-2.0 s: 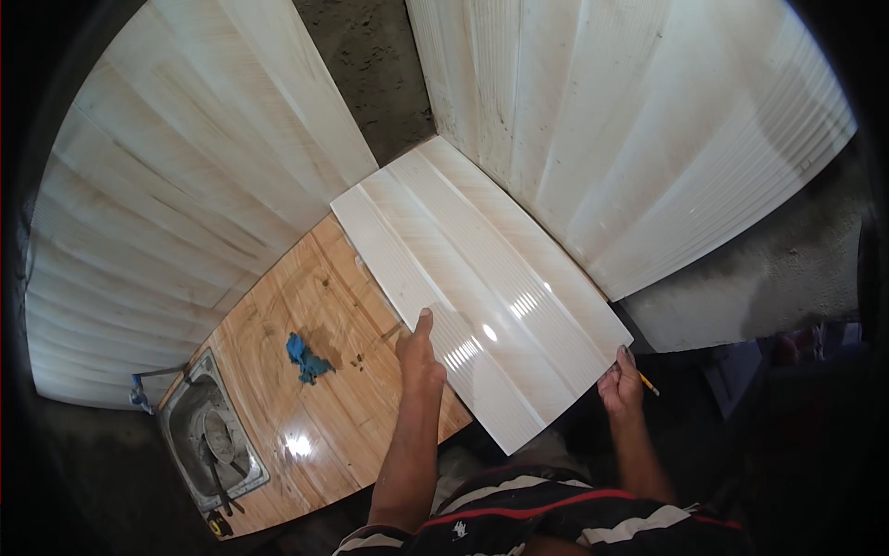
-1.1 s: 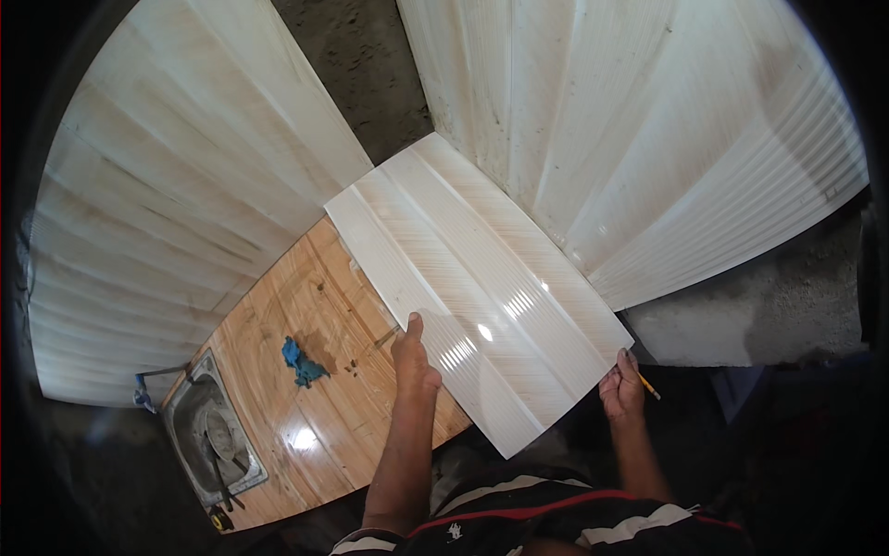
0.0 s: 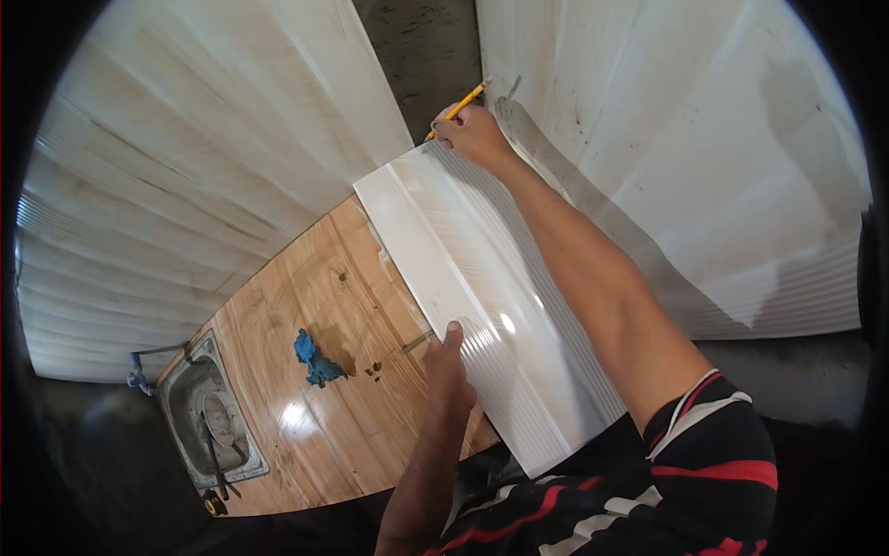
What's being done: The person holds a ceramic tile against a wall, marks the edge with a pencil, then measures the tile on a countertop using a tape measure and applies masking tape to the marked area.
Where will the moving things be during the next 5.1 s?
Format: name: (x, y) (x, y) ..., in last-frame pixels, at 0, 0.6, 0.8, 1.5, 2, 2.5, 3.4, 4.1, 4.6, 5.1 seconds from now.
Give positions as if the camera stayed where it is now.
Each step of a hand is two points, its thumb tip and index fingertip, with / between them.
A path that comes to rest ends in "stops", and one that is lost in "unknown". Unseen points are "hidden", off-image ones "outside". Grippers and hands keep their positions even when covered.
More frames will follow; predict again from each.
white ceramic tile: (486, 285) (479, 278) (479, 277) (476, 275) (477, 275) (471, 273) (508, 276) (453, 388) (357, 456) (366, 462)
yellow pencil: (460, 107) (442, 111) (441, 106) (438, 102) (440, 100) (432, 97) (586, 202) (648, 308) (519, 411) (455, 376)
left hand: (455, 324)/(464, 321) (457, 328)/(461, 323) (455, 327)/(460, 322) (452, 330)/(457, 324) (450, 330)/(455, 323) (447, 329)/(452, 323) (469, 311)/(467, 295) (349, 477)/(368, 445) outside/(388, 546) outside/(407, 549)
right hand: (435, 127)/(437, 132) (422, 131)/(425, 136) (422, 129)/(424, 134) (420, 125)/(423, 128) (418, 118)/(419, 124) (415, 118)/(417, 122) (595, 232)/(584, 219) (638, 350)/(638, 333) (512, 437)/(537, 434) (462, 404)/(486, 401)

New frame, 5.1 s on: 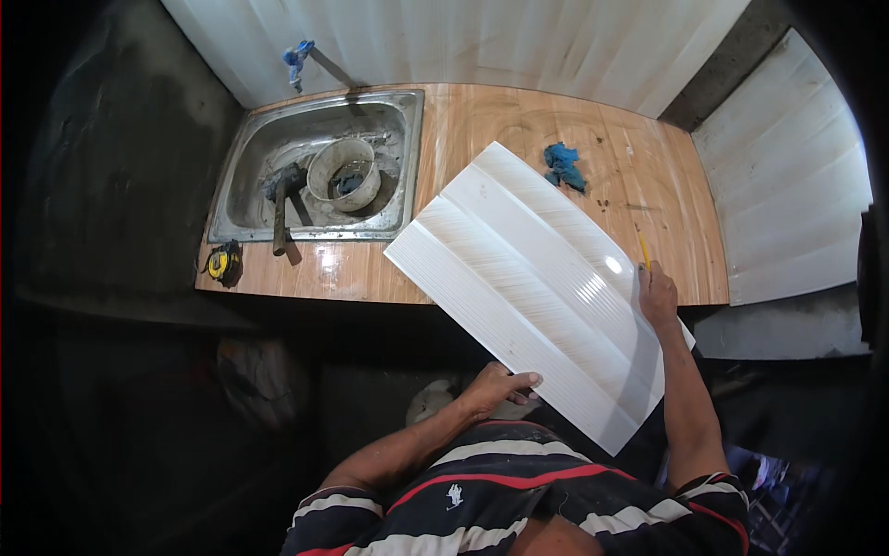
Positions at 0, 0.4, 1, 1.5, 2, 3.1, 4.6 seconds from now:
white ceramic tile: (539, 285) (522, 267) (494, 251) (490, 254) (486, 258) (487, 266) (487, 266)
yellow pencil: (645, 252) (618, 209) (571, 175) (563, 184) (561, 193) (599, 129) (412, 113)
yellow and black tape measure: (224, 263) (224, 263) (224, 263) (224, 263) (224, 263) (224, 259) (348, 308)
left hand: (538, 378)/(537, 375) (536, 354)/(535, 354) (507, 321)/(513, 332) (507, 324)/(514, 329) (505, 328)/(511, 328) (233, 252)/(211, 242) (356, 284)/(340, 265)
right hand: (641, 267)/(647, 274) (621, 225)/(628, 230) (580, 193)/(587, 195) (577, 199)/(585, 196) (578, 207)/(576, 196) (582, 136)/(577, 137) (415, 123)/(422, 126)

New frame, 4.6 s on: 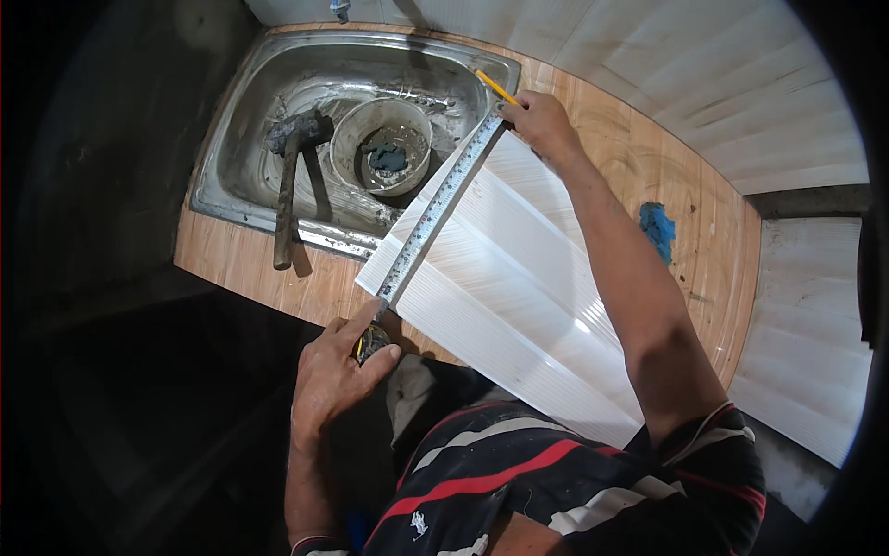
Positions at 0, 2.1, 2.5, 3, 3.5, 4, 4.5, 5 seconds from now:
yellow pencil: (501, 92) (486, 102) (485, 101) (481, 100) (795, 240) (753, 444) (743, 427) (728, 426)
yellow and black tape measure: (369, 343) (343, 343) (342, 343) (335, 345) (408, 380) (506, 428) (569, 468) (571, 480)
left hand: (393, 354)/(370, 305) (358, 354)/(347, 307) (357, 353)/(346, 307) (353, 353)/(340, 305) (426, 412)/(431, 359) (545, 451)/(544, 413) (605, 477)/(597, 450) (595, 492)/(588, 463)
right hand: (504, 110)/(509, 113) (494, 124)/(502, 124) (493, 122)/(505, 127) (490, 121)/(498, 124) (759, 220)/(739, 219) (728, 425)/(717, 423) (715, 408)/(703, 409) (702, 410)/(688, 411)

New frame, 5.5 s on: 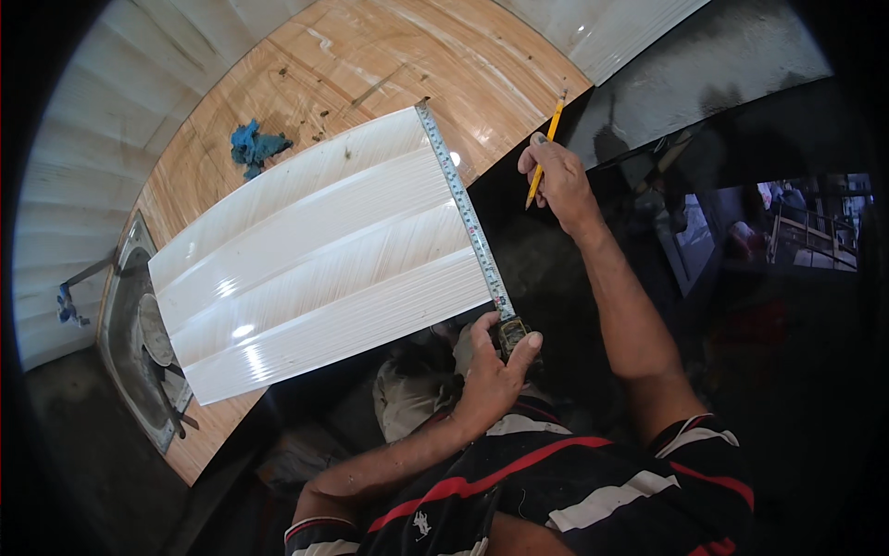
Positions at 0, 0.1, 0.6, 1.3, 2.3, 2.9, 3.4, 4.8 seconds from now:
yellow pencil: (547, 143) (542, 150) (589, 144) (551, 85) (379, 127) stops
yellow and black tape measure: (514, 338) (517, 336) (471, 350) (340, 435) (151, 239) (164, 259) stops
left hand: (535, 336)/(500, 318) (539, 334)/(505, 318) (488, 360)/(453, 321) (315, 456)/(297, 413) (190, 189)/(157, 180) (403, 485)/(398, 478) (327, 494)/(332, 492) (303, 476)/(306, 479)
right hand: (538, 140)/(524, 169) (531, 144)/(519, 172) (561, 137)/(548, 147) (570, 76)/(549, 82) (631, 247)/(639, 234) (443, 390)/(435, 379) (446, 392)/(442, 379) (401, 426)/(406, 419)

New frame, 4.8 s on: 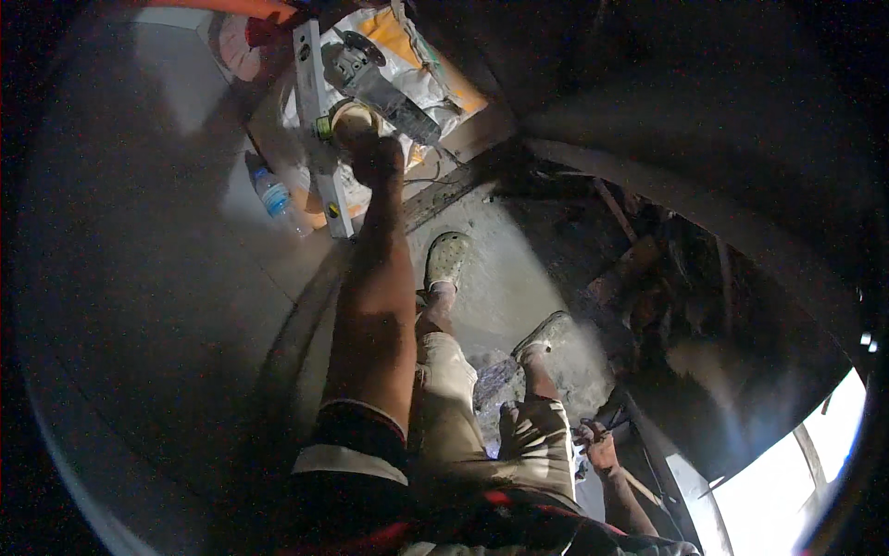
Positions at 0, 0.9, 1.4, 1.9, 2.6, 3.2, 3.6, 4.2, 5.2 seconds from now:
roll of masking tape: (353, 124) (423, 275) (612, 449) (659, 484) (704, 526) (719, 528) (718, 534) (711, 541) (719, 518)
left hand: (359, 132)/(353, 142) (429, 302)/(424, 292) (594, 470)/(592, 457) (643, 490)/(677, 464) (682, 535)/(712, 499) (723, 541)/(739, 507) (711, 551)/(737, 511) (709, 541)/(728, 521) (729, 530)/(742, 503)
right hand: (586, 430)/(580, 422) (550, 439)/(563, 416) (589, 466)/(587, 451) (662, 489)/(665, 477) (707, 527)/(709, 522) (711, 533)/(713, 523) (709, 544)/(719, 525) (695, 551)/(714, 546) (703, 531)/(715, 500)

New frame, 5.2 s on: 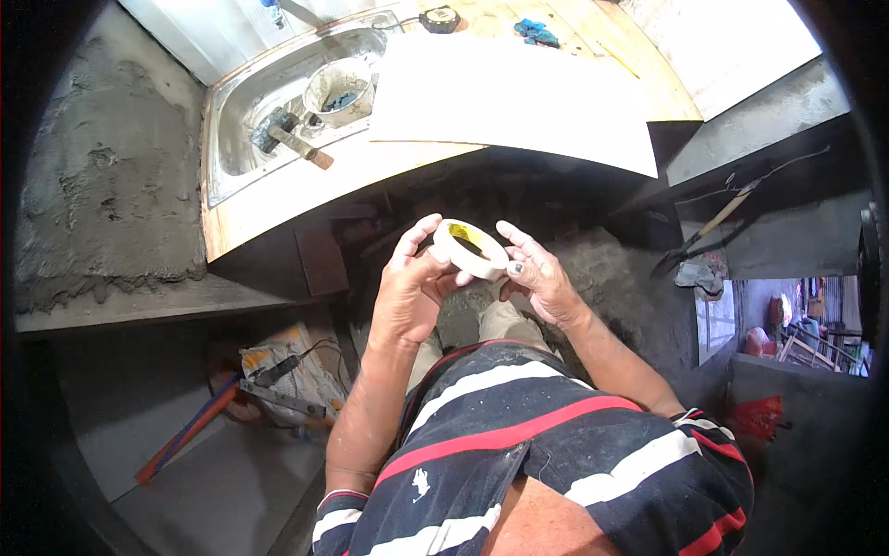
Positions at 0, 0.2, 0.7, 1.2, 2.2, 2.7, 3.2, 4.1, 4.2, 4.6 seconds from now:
roll of masking tape: (471, 249) (462, 246) (462, 253) (466, 274) (481, 272) (472, 276) (462, 271) (477, 102) (466, 80) (412, 59)
left hand: (443, 252)/(439, 219) (424, 247)/(428, 223) (425, 245)/(443, 237) (441, 272)/(446, 259) (459, 279)/(456, 278) (437, 283)/(435, 281) (409, 270)/(406, 266) (417, 118)/(415, 109) (397, 115)/(394, 104) (343, 100)/(344, 103)
right hand: (511, 265)/(499, 230) (499, 270)/(489, 242) (481, 272)/(478, 255) (478, 290)/(477, 278) (488, 297)/(491, 284) (480, 301)/(484, 288) (473, 294)/(476, 279) (492, 117)/(483, 120) (483, 90)/(478, 93) (429, 63)/(433, 60)

